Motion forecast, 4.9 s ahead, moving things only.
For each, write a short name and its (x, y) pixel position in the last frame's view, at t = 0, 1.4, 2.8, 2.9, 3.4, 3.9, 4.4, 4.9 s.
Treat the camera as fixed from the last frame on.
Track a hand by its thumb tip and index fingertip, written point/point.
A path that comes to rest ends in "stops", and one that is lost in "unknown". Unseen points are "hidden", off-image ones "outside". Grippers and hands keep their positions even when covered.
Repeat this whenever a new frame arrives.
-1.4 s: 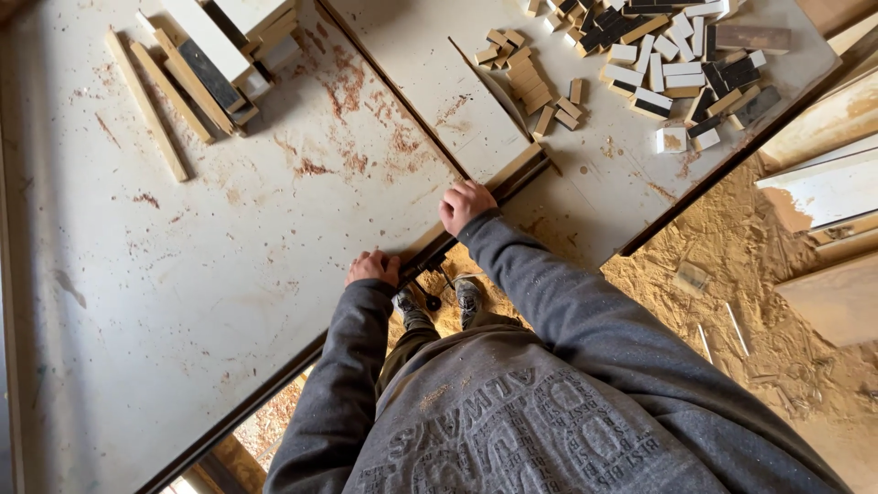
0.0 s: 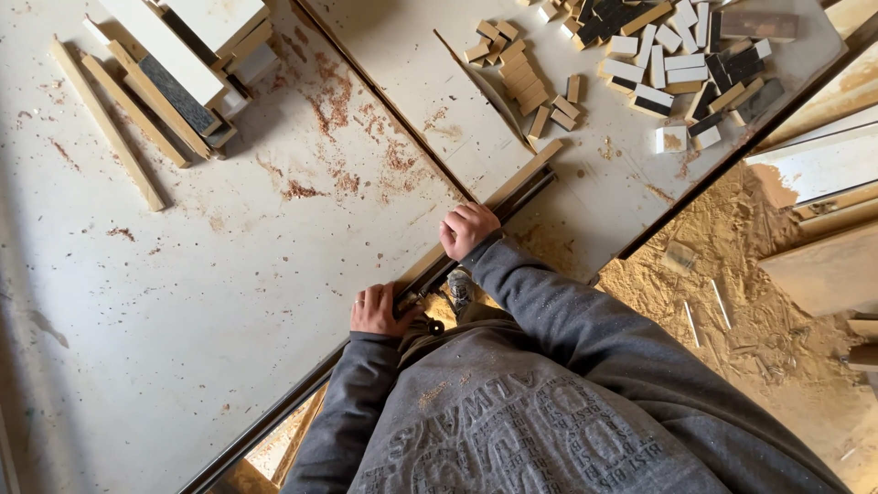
long thin wooden strip: (480, 214) (464, 221) (485, 208) (487, 209) (485, 207) (466, 210) (472, 214) (488, 204)
left hand: (421, 307)/(390, 283) (418, 301)/(392, 283) (426, 298)/(400, 273) (428, 301)/(400, 272) (422, 293)/(400, 270) (424, 292)/(394, 264) (403, 272)/(399, 266) (417, 266)/(413, 258)
right hand: (445, 221)/(451, 226) (438, 214)/(444, 219) (446, 220)/(452, 227) (447, 220)/(452, 227) (443, 216)/(449, 222) (435, 206)/(442, 213) (443, 219)/(449, 223) (448, 219)/(453, 227)

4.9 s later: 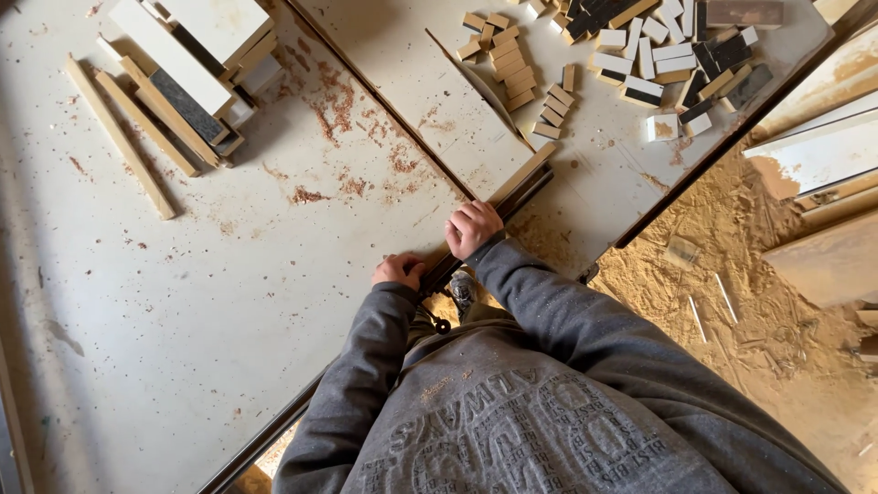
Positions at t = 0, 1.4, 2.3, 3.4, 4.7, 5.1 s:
long thin wooden strip: (490, 203) (480, 209) (480, 209) (503, 191) (486, 195) (487, 193)
left hand: (422, 266)/(418, 260) (442, 285)/(418, 262) (420, 270)/(412, 258) (439, 247)/(437, 243) (444, 265)/(431, 240) (444, 264)/(430, 239)

